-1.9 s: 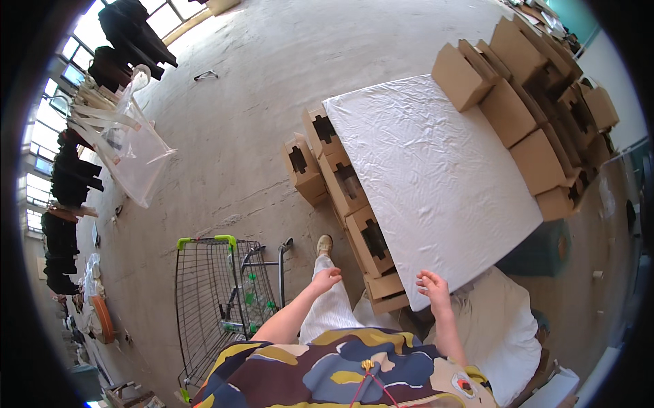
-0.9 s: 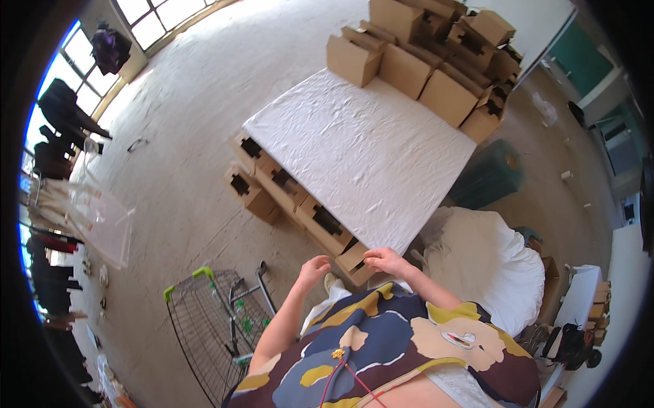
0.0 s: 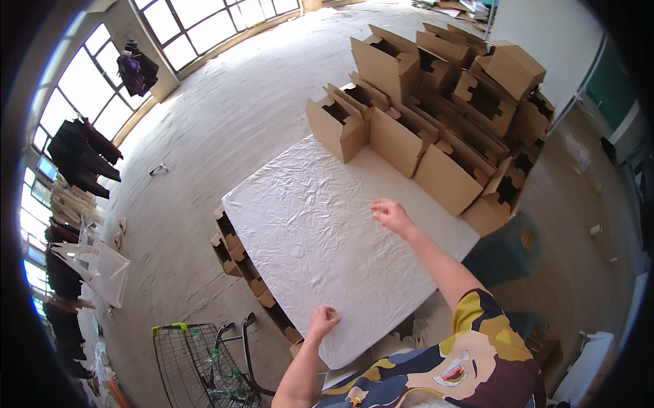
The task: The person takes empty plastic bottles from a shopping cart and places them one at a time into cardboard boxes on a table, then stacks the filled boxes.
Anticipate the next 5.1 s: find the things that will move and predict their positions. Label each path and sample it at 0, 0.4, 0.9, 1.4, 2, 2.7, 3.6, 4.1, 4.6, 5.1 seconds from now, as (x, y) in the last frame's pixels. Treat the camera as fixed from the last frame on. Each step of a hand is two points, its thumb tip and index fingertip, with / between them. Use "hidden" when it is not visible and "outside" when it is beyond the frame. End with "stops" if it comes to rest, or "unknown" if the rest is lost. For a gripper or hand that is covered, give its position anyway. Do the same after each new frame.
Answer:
brown cardboard box: (336, 129) (332, 129) (309, 195) (332, 295) (342, 300) (343, 310) (335, 309) (338, 303) (340, 313) (340, 313)
left hand: (340, 320)/(333, 313) (344, 323)/(335, 316) (346, 321)/(337, 313) (304, 334)/(306, 331) (303, 315)/(308, 321) (321, 336)/(315, 309) (291, 332)/(282, 310) (297, 334)/(289, 309) (281, 329)/(255, 315) (176, 371)/(169, 367)
right hand: (373, 215)/(370, 207) (334, 146)/(336, 137) (342, 212)/(336, 208) (388, 300)/(383, 305) (368, 294)/(381, 274) (359, 304)/(367, 273) (369, 282)/(372, 287) (373, 270)/(369, 271) (387, 265)/(384, 250) (277, 334)/(268, 321)

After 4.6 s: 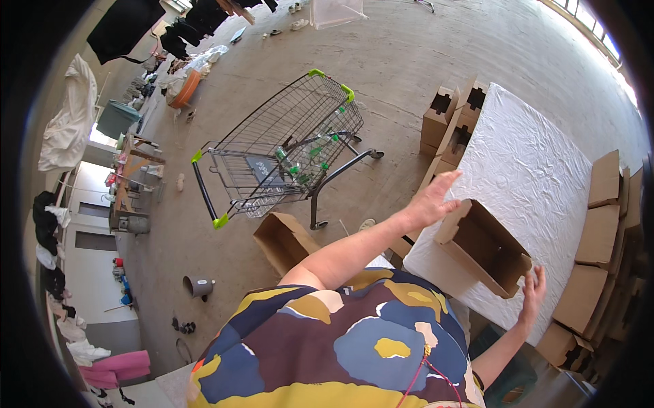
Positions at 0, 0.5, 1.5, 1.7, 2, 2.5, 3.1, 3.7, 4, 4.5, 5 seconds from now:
clear plastic bottle with green cap: hidden (318, 147) (318, 147) (317, 148) (304, 145) (300, 112) (489, 244) (481, 243) stops
left hand: (459, 203)/(460, 170) (297, 110)/(295, 101) (337, 150)/(344, 146) (336, 151)/(338, 149) (305, 142)/(305, 138) (272, 109)/(270, 110) (476, 234)/(480, 223) (466, 231)/(473, 233) (468, 204)/(476, 205) (281, 133)/(281, 129) (303, 165)/(305, 157)
right hand: (531, 273)/(537, 265) (475, 206)/(483, 191) (367, 203)/(371, 192) (366, 203)/(371, 192) (365, 207)/(370, 197) (421, 217)/(422, 210) (478, 279)/(487, 273) (484, 274)/(490, 267) (486, 274)/(493, 269) (462, 208)/(467, 199) (383, 187)/(383, 175)

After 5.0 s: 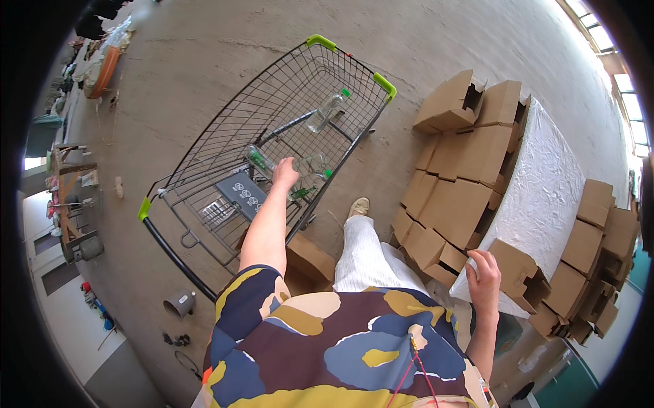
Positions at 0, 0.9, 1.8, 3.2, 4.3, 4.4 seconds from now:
clear plastic bottle with green cap: (313, 184) (311, 176) (452, 194) (512, 288) (539, 317) (539, 317)
left hand: (294, 172)/(293, 158) (316, 175)/(317, 155) (394, 189)/(375, 148) (499, 273)/(499, 270) (510, 282)/(536, 261) (508, 284)/(537, 261)
right hand: (472, 266)/(473, 254) (456, 282)/(460, 271) (490, 298)/(497, 289) (532, 313)/(536, 311) (520, 302)/(533, 288) (518, 304)/(532, 291)

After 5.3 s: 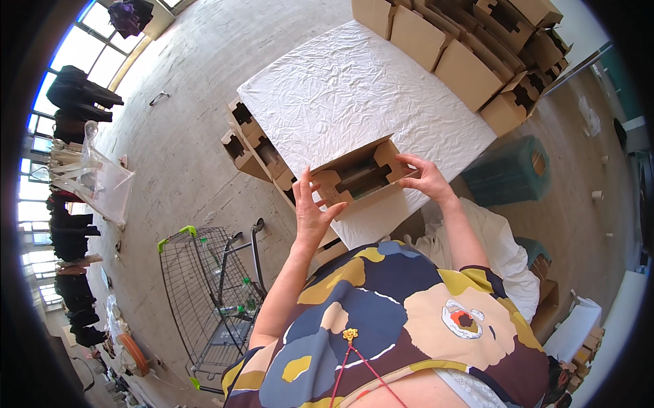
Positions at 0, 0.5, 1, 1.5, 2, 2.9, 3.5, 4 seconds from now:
brown cardboard box: (360, 178) (362, 178) (365, 180) (364, 182) (354, 197) (235, 200) (213, 163) (226, 144)
left hand: (346, 205)/(312, 169) (333, 199)/(326, 184) (334, 192)/(321, 180) (331, 188)/(312, 183) (321, 202)/(304, 184) (203, 202)/(200, 188) (191, 156)/(194, 145) (213, 127)/(218, 120)
right hand: (400, 183)/(397, 159) (393, 169)/(399, 147) (392, 156)/(392, 152) (390, 152)/(390, 155) (389, 170)/(388, 170) (258, 187)/(272, 178) (230, 168)/(242, 167) (237, 153)/(244, 157)

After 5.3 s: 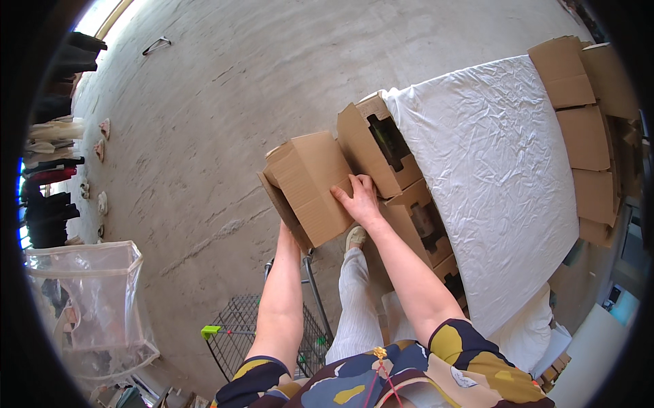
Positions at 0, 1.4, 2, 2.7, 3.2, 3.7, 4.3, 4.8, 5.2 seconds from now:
brown cardboard box: (308, 189) (334, 170) (332, 180) (336, 172) (339, 178) (343, 190) stops
left hand: (275, 189)/(302, 179) (300, 182)/(322, 174) (308, 191)/(321, 187) (314, 195)/(321, 191) (298, 201)/(315, 194) (328, 246)/(333, 252) (419, 318)/(419, 317) (448, 316)/(447, 313) (475, 289)/(469, 280)
right hand: (330, 191)/(353, 176) (345, 196)/(363, 165) (374, 225)/(379, 199) (370, 247)/(373, 223) (385, 262)/(387, 244) (445, 306)/(449, 292) (483, 334)/(485, 321) (488, 335)/(490, 322) (568, 251)/(570, 238)

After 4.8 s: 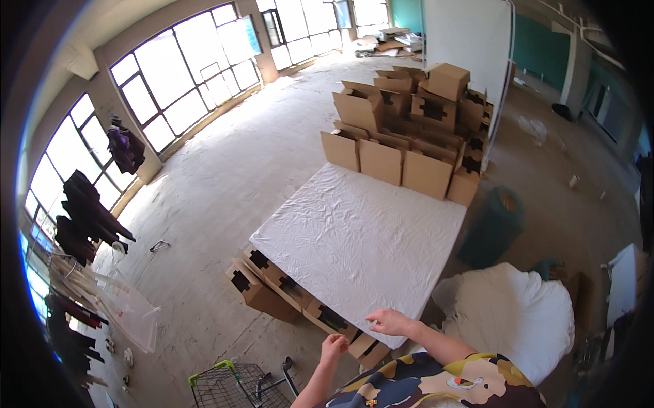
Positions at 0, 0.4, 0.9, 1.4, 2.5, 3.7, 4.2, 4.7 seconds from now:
brown cardboard box: (359, 108) (359, 108) (359, 108) (357, 104) (375, 282) stops
left hand: (343, 336)/(344, 336) (371, 314)/(367, 313) (376, 322)/(366, 322) (376, 322)/(367, 323) (352, 308)/(350, 300) (381, 290)/(372, 295) (372, 309)/(356, 292) (370, 311)/(355, 294)
right hand: (371, 328)/(367, 319) (377, 229)/(374, 222) (367, 125)/(367, 118) (361, 113)/(362, 108) (407, 245)/(407, 250) (390, 266)/(387, 248) (385, 271)/(381, 252) (385, 264)/(384, 260)

